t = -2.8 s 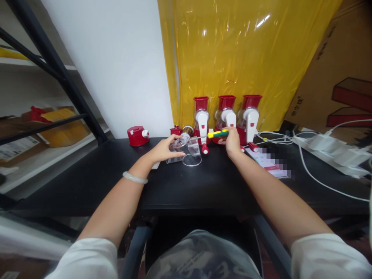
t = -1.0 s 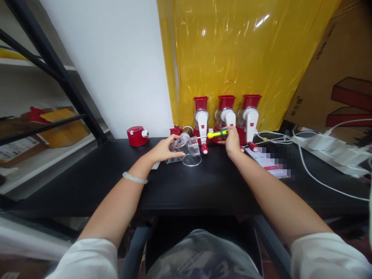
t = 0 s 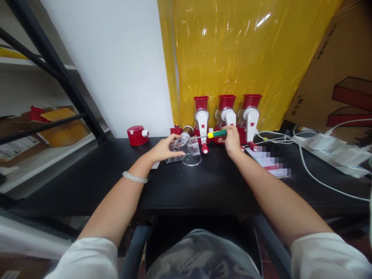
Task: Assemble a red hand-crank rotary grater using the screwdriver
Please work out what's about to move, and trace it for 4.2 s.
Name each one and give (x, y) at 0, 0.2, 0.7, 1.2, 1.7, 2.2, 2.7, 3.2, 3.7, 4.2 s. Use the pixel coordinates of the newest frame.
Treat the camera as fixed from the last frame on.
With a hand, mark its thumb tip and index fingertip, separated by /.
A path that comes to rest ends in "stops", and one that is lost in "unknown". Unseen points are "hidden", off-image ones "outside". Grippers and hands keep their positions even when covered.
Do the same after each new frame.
green and yellow screwdriver: (215, 134) (215, 134) (214, 134) (215, 134) (215, 134) (215, 134) (219, 131) (215, 137) (206, 144) (202, 148)
clear plastic grater housing: (185, 148) (185, 148) (185, 148) (185, 149) (185, 148) (185, 148) (183, 143) (180, 140) (182, 141) (182, 142)
left hand: (182, 155)/(182, 138) (182, 155)/(182, 138) (183, 155)/(182, 137) (183, 155)/(182, 138) (183, 155)/(182, 138) (183, 155)/(182, 138) (181, 151)/(179, 133) (180, 147)/(174, 130) (181, 148)/(176, 132) (181, 149)/(176, 133)
right hand: (226, 127)/(224, 129) (224, 125)/(224, 129) (228, 126)/(223, 129) (225, 123)/(225, 131) (227, 127)/(224, 129) (225, 123)/(225, 133) (234, 121)/(229, 129) (228, 124)/(224, 131) (213, 132)/(212, 137) (206, 139)/(206, 141)

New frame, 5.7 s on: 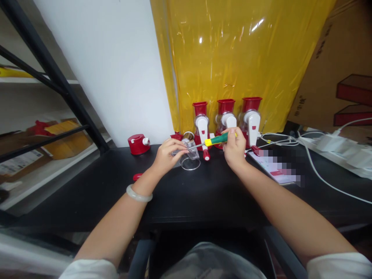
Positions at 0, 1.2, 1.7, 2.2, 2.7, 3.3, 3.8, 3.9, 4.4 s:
green and yellow screwdriver: (213, 141) (213, 141) (212, 140) (218, 138) (223, 137) (223, 137) (221, 139) (220, 140) (218, 140)
left hand: (188, 150)/(187, 152) (186, 151)/(187, 150) (186, 148)/(186, 148) (189, 153)/(183, 136) (188, 158)/(181, 138) (186, 155)/(177, 134) (189, 157)/(180, 134) stops
right hand: (231, 129)/(224, 135) (233, 129)/(226, 135) (230, 131)/(225, 134) (236, 126)/(229, 133) (240, 127)/(234, 132) (241, 127)/(234, 133) (237, 128)/(231, 134) (236, 128)/(230, 134) (233, 130)/(226, 134)

